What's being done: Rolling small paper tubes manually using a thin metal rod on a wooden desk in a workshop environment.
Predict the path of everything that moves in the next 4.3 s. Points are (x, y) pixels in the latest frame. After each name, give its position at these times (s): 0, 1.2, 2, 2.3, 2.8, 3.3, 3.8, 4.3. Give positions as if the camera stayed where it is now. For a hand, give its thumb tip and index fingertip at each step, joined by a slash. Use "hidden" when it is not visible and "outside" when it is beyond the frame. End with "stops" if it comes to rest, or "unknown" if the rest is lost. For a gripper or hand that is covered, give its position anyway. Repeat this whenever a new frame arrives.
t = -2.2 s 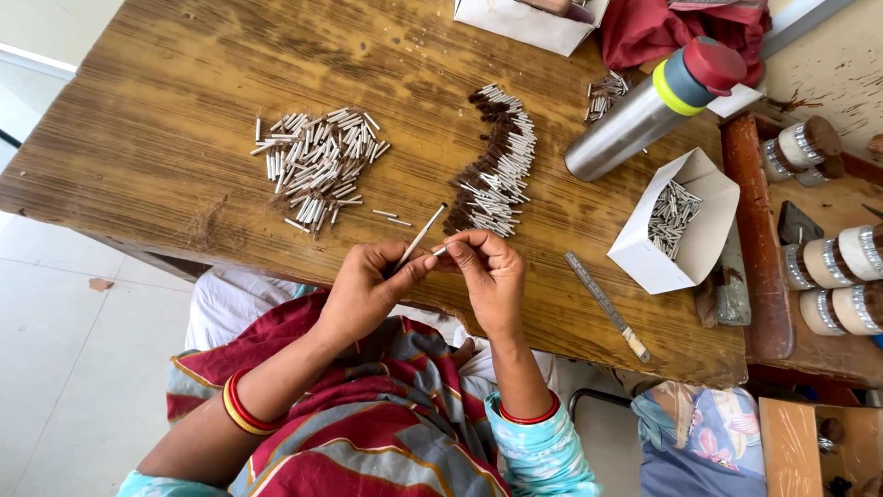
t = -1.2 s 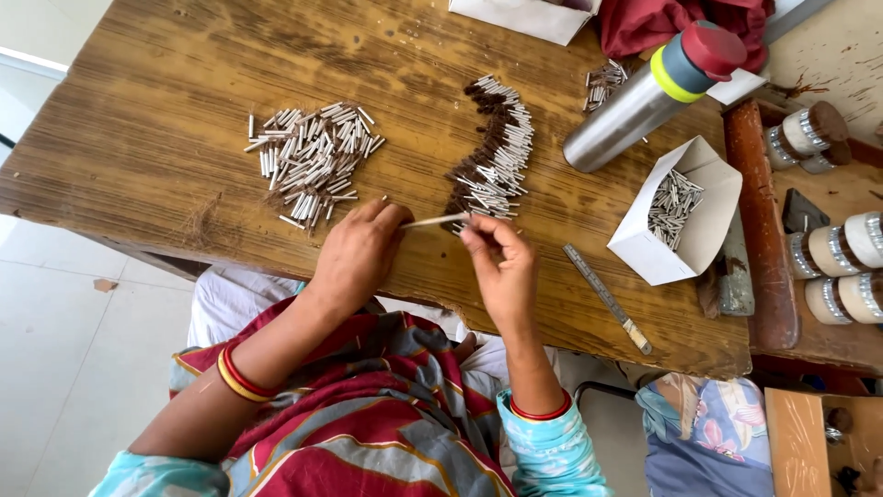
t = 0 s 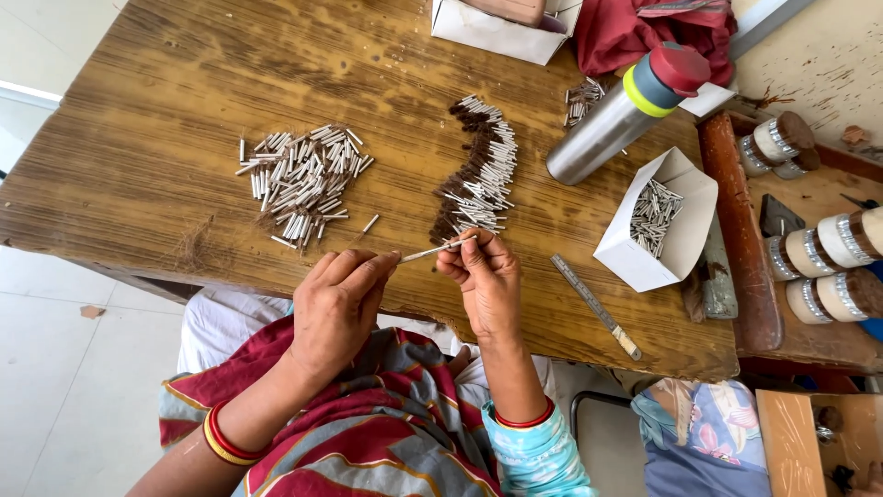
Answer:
thin metal rod: (419, 254) (396, 243) (411, 223) (401, 214) (414, 253) (390, 236) (400, 244) (373, 223)
small white tube with brown tuft: (461, 242) (428, 265) hidden hidden hidden hidden hidden hidden
small white tube with brown tuft: (370, 224) (370, 224) (400, 239) (420, 239) (453, 238) (419, 257) (425, 257) (460, 208)
left hand: (387, 276)/(396, 255) (413, 275)/(417, 283) (391, 244)/(391, 227) (389, 248)/(391, 234) (381, 279)/(390, 255) (409, 268)/(411, 278) (410, 272)/(418, 275) (341, 239)/(339, 231)
right hand: (469, 243)/(463, 238) (445, 256)/(439, 255) (442, 242)/(439, 223) (418, 261)/(417, 254) (457, 242)/(450, 237) (432, 258)/(427, 247) (435, 257)/(425, 254) (461, 217)/(457, 205)

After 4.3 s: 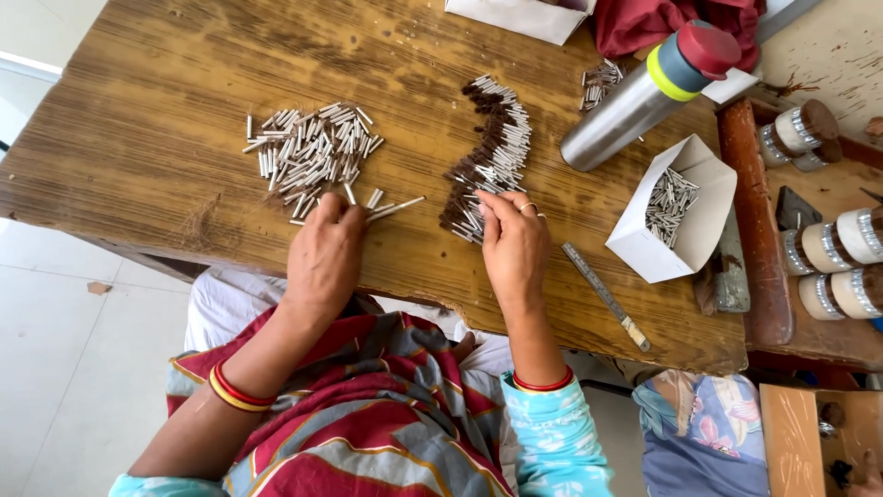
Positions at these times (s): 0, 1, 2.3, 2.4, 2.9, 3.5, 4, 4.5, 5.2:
thin metal rod: (392, 210) (390, 211) (416, 231) (415, 230) (437, 243) (436, 207) (428, 228) (439, 237) (423, 229)
small white tube with brown tuft: hidden (416, 238) (450, 253) (448, 253) (474, 238) hidden hidden hidden hidden
small white tube with brown tuft: hidden hidden hidden hidden hidden (430, 217) (485, 215) (479, 225) (448, 249)
left hand: (360, 225)/(358, 217) (407, 244)/(412, 245) (431, 266)/(437, 268) (432, 265)/(440, 268) (425, 250)/(421, 243) (409, 224)/(410, 202) (395, 248)/(399, 228) (408, 260)/(416, 240) (435, 262)/(435, 268)
right hand: (481, 207)/(478, 195) (426, 238)/(425, 225) (451, 260)/(449, 247) (459, 252)/(456, 246) (482, 235)/(475, 227) (440, 229)/(439, 214) (479, 225)/(473, 221) (481, 228)/(475, 223) (466, 239)/(458, 239)

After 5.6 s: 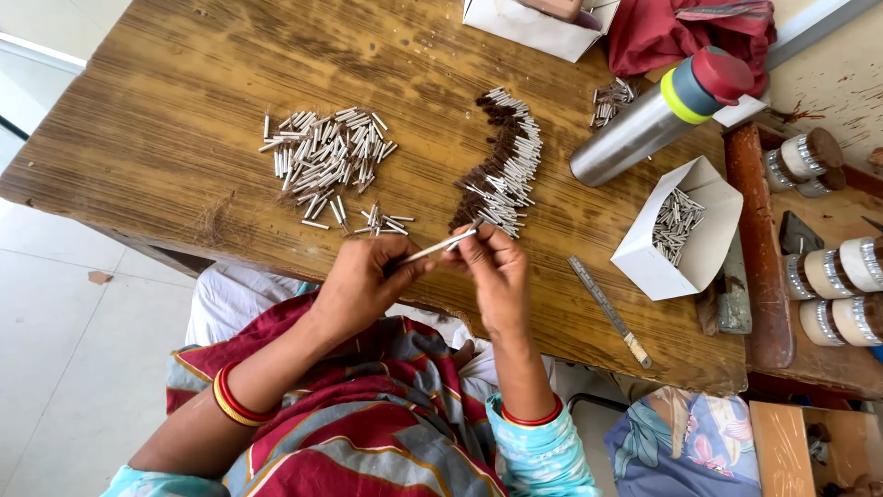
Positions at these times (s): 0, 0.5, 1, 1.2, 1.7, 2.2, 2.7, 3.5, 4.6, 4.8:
thin metal rod: (430, 250) (434, 200) (417, 215) (401, 213) (426, 246) (432, 251) (403, 245) (429, 287) (423, 209) (434, 236)
small white tube with brown tuft: hidden hidden (417, 241) (413, 256) (471, 237) (472, 247) (446, 260) (458, 260) hidden hidden
small white tube with brown tuft: hidden hidden hidden hidden hidden hidden hidden hidden (433, 249) (474, 230)
left hand: (421, 257)/(415, 254) (400, 212)/(402, 205) (411, 249)/(411, 246) (393, 245)/(394, 243) (389, 262)/(398, 241) (399, 270)/(410, 249) (423, 275)/(425, 274) (418, 276)/(421, 264) (407, 229)/(412, 211) (404, 251)/(413, 231)
right hand: (466, 240)/(458, 233) (476, 217)/(476, 202) (426, 242)/(424, 230) (418, 252)/(421, 246) (475, 241)/(470, 237) (476, 248)/(473, 244) (467, 257)/(467, 251) (467, 255)/(456, 257) (445, 247)/(444, 241) (482, 230)/(477, 225)

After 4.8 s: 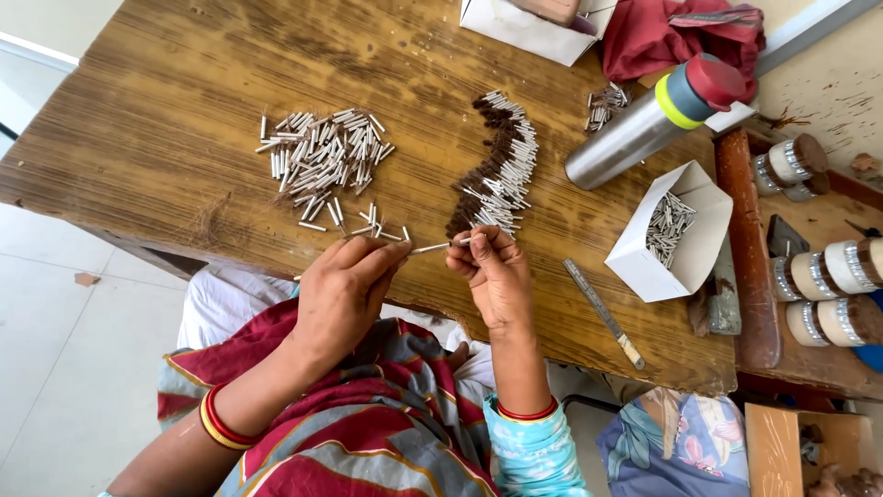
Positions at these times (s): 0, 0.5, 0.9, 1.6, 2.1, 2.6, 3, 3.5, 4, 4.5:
thin metal rod: (428, 248) (417, 253) (405, 244) (428, 289) (430, 232) (417, 239) (428, 249) (405, 245) (420, 262) (399, 245)
small white tube with brown tuft: (466, 240) (461, 243) (437, 260) (488, 202) hidden hidden hidden hidden hidden hidden
small white tube with brown tuft: (406, 233) (406, 233) (406, 233) (406, 233) (446, 241) (458, 243) (455, 246) (434, 263) (447, 259) (478, 200)
left hand: (399, 263)/(407, 243) (401, 267)/(401, 256) (423, 268)/(424, 276) (405, 286)/(415, 276) (426, 245)/(423, 239) (397, 254)/(399, 231) (405, 267)/(412, 245) (421, 269)/(423, 271) (414, 275)/(407, 269) (368, 247)/(375, 235)
right hand: (474, 241)/(470, 236) (473, 243)/(471, 239) (450, 257)/(445, 252) (491, 222)/(488, 205) (455, 251)/(458, 229) (459, 244)/(456, 239) (466, 243)/(462, 238) (446, 259)/(443, 250) (456, 254)/(445, 248) (480, 213)/(479, 194)

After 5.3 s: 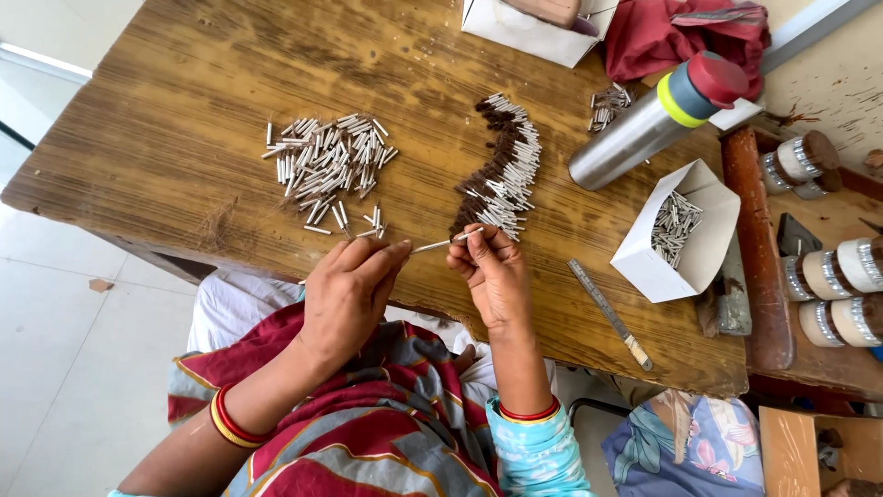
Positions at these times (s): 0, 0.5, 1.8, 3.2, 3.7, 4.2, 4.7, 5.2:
thin metal rod: (429, 247) (412, 241) (410, 217) (436, 244) (426, 252) (410, 239) (406, 235) (332, 254)
small white tube with brown tuft: hidden hidden hidden (473, 237) (472, 238) (438, 256) (471, 231) hidden
left hand: (402, 265)/(409, 245) (406, 260)/(406, 252) (386, 232)/(387, 223) (405, 260)/(412, 240) (404, 264)/(407, 252) (424, 267)/(430, 270) (407, 258)/(404, 254) (345, 248)/(344, 229)
right hand: (474, 236)/(469, 231) (460, 242)/(456, 236) (465, 225)/(463, 210) (483, 237)/(477, 233) (473, 242)/(468, 236) (453, 250)/(448, 247) (474, 234)/(470, 224) (400, 232)/(401, 222)

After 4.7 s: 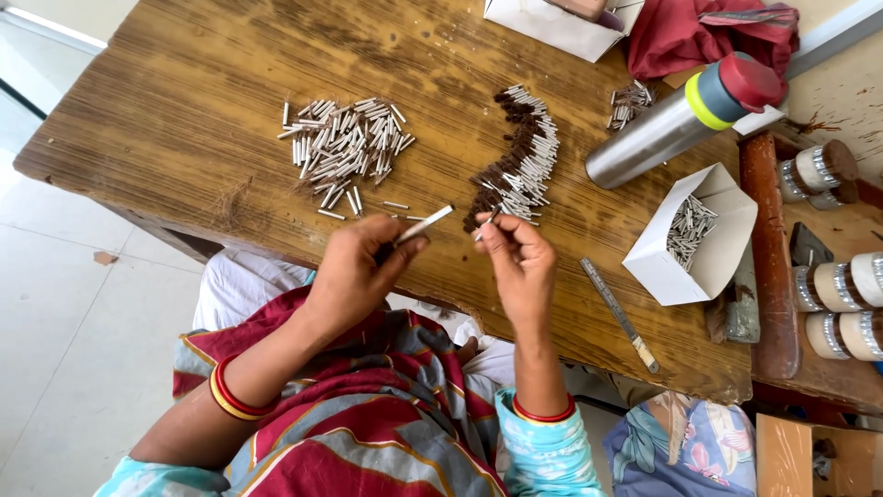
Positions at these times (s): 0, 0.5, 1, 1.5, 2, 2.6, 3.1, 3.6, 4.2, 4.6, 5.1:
thin metal rod: (422, 225) (348, 240) (393, 220) (445, 239) (424, 230) (418, 228) (426, 201) (439, 200) (446, 236) (441, 241) (418, 235)
small white tube with brown tuft: (415, 218) (405, 211) (418, 255) (482, 233) (454, 249) (454, 247) (495, 202) hidden hidden hidden hidden
small white tube with brown tuft: (396, 206) (396, 206) (396, 206) (396, 206) (396, 206) (396, 206) hidden hidden (478, 229) (469, 234) (438, 249)
left hand: (422, 248)/(418, 244) (361, 234)/(361, 215) (404, 246)/(413, 243) (415, 256)/(425, 237) (433, 258)/(435, 259) (433, 261)/(435, 265) (395, 204)/(399, 196) (415, 227)/(419, 213) (411, 256)/(424, 234) (411, 257)/(420, 239) (426, 262)/(418, 273)
right hand: (488, 228)/(485, 218) (414, 221)/(416, 211) (431, 256)/(431, 246) (488, 232)/(481, 228) (452, 251)/(452, 241) (456, 247)/(448, 247) (497, 216)/(501, 200) (449, 245)/(449, 239) (488, 230)/(483, 226) (477, 235)/(470, 231) (456, 246)/(450, 241)

